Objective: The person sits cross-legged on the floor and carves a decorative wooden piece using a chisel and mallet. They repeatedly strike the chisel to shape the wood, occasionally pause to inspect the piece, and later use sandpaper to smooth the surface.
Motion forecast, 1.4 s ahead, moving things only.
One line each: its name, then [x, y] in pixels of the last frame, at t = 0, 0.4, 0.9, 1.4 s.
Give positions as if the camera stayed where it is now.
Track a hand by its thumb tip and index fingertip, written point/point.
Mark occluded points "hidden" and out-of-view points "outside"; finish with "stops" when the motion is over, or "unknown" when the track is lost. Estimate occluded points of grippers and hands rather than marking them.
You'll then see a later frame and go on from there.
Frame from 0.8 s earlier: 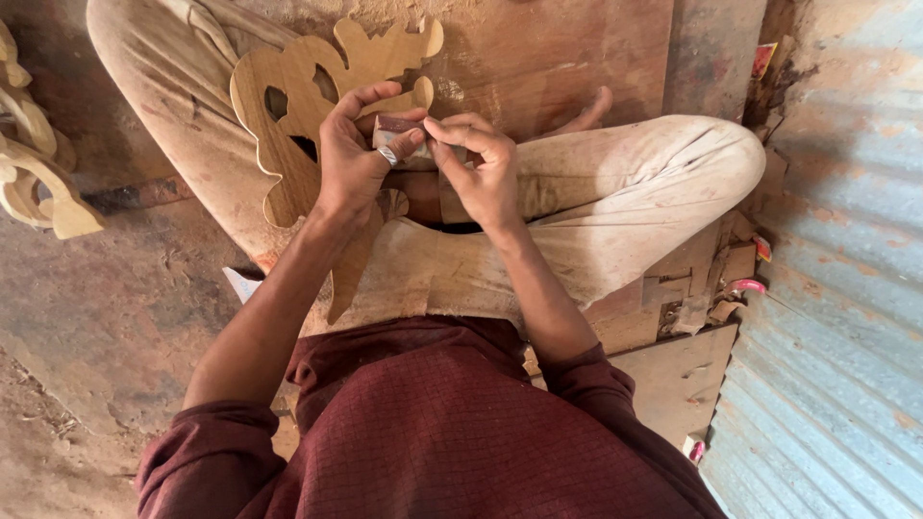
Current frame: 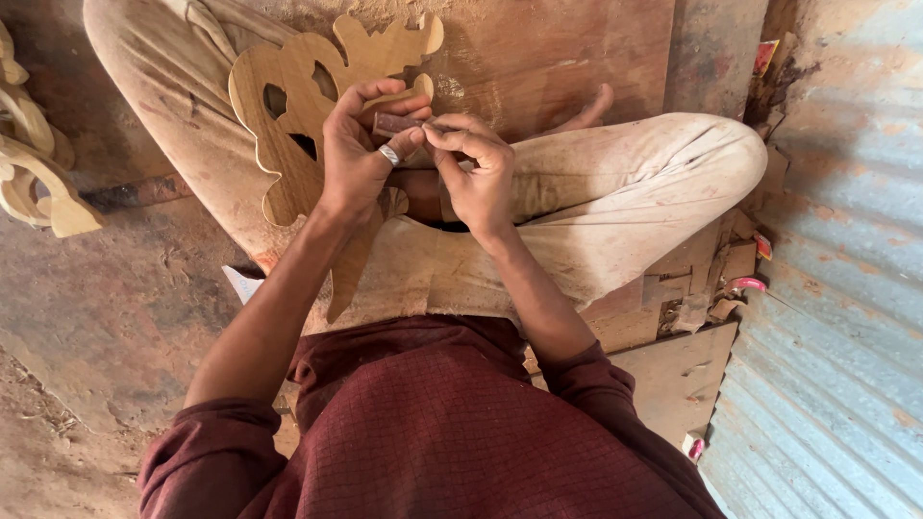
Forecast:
small brown piece of sandpaper: [401, 127] [411, 125] [405, 135] [412, 142]
left hand: [423, 134]/[401, 86] [411, 137]/[403, 83] [405, 150]/[411, 126] [376, 141]/[405, 136]

